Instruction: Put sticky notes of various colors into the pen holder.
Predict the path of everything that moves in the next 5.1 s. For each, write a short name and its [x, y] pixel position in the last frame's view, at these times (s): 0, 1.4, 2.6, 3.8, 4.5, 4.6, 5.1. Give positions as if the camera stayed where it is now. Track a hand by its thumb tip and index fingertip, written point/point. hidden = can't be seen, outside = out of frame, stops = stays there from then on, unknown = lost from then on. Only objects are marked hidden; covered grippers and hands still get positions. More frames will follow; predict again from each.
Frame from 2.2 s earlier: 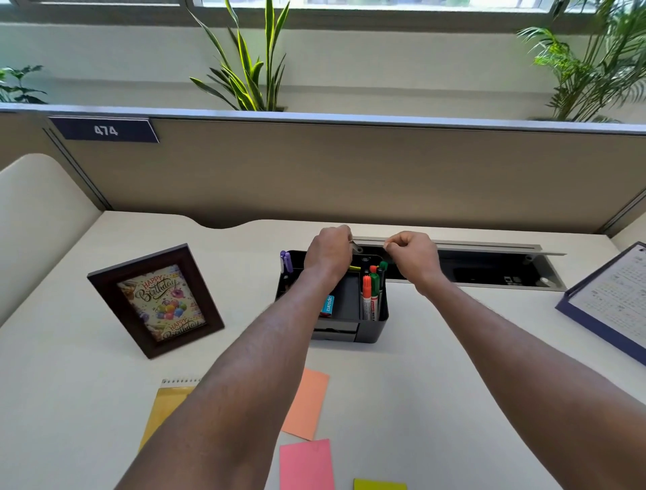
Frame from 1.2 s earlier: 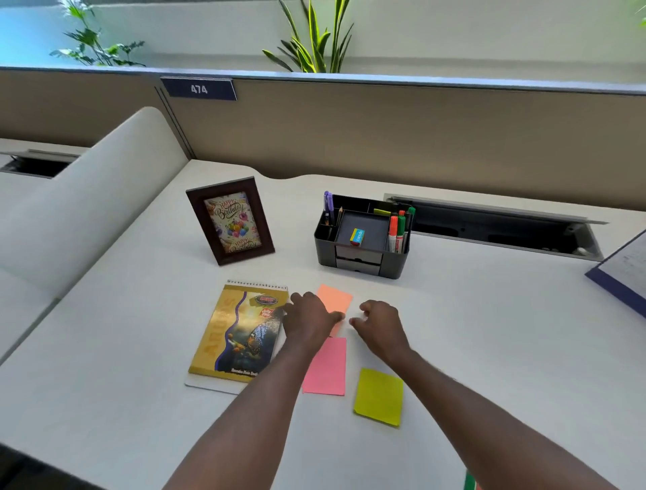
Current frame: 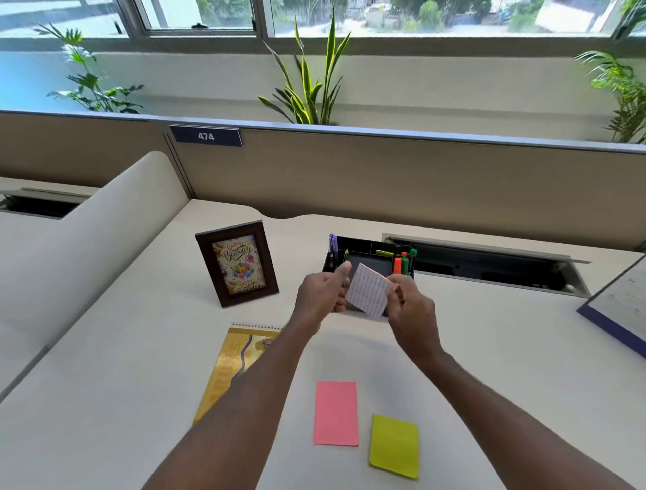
orange sticky note pad with printed back: [368, 290] [355, 245] stops
pink sticky note pad: [336, 413] [336, 413] [336, 413] [359, 308] [396, 225] [395, 230] [390, 252]
left hand: [347, 264]/[347, 287] [340, 235]/[344, 235] [351, 387]/[342, 362] [358, 297]/[357, 294] [385, 209]/[387, 210] [385, 211]/[388, 214] [375, 238]/[377, 242]
right hand: [390, 287]/[387, 285] [372, 239]/[369, 239] [382, 392]/[385, 368] [385, 299]/[376, 293] [419, 212]/[410, 210] [418, 216]/[410, 215] [414, 244]/[403, 246]

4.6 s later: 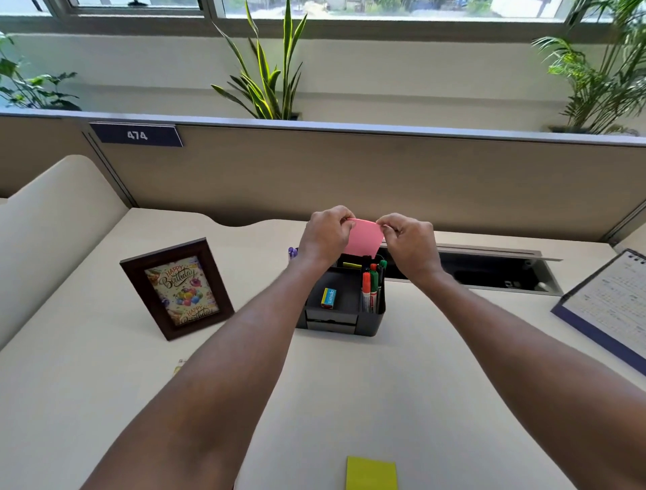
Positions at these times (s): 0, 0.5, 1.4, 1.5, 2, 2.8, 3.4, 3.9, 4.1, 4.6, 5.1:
pink sticky note pad: [362, 237] [359, 259] hidden hidden hidden hidden hidden hidden hidden hidden hidden
yellow-green sticky note pad: [371, 476] [371, 476] [371, 476] [371, 476] [371, 476] [362, 451] [341, 265] [323, 239] [326, 248] [321, 250] hidden
left hand: [350, 220]/[353, 223] [341, 248]/[344, 252] [373, 276]/[364, 257] [373, 290]/[364, 268] [388, 488]/[364, 430] [362, 456]/[352, 423] [325, 254]/[334, 248] [313, 224]/[315, 223] [314, 233]/[313, 237] [302, 236]/[308, 239] [321, 237]/[319, 227]
right hand: [386, 225]/[378, 224] [384, 253]/[372, 255] [393, 290]/[399, 273] [393, 305]/[399, 284] [393, 401]/[396, 381] [383, 437]/[376, 432] [362, 253]/[354, 253] [336, 226]/[329, 226] [337, 234]/[330, 234] [330, 238]/[323, 238] [339, 244]/[342, 231]

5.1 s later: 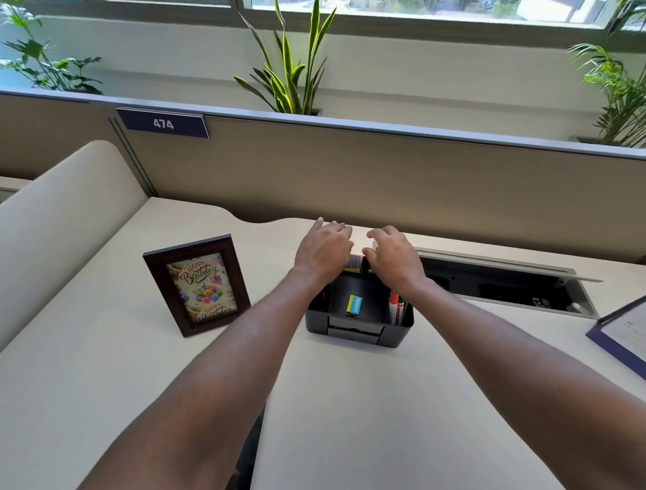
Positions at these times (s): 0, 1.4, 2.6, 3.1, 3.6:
multicolored sticky flag pack: outside outside [464, 327] [406, 240] [396, 260]
left hand: [350, 241]/[347, 230] [463, 480]/[443, 426] [430, 289]/[425, 296] [383, 224]/[382, 229] [381, 247]/[380, 235]
right hand: [368, 250]/[371, 236] [483, 477]/[478, 441] [454, 290]/[441, 289] [413, 217]/[398, 220] [406, 249]/[395, 252]

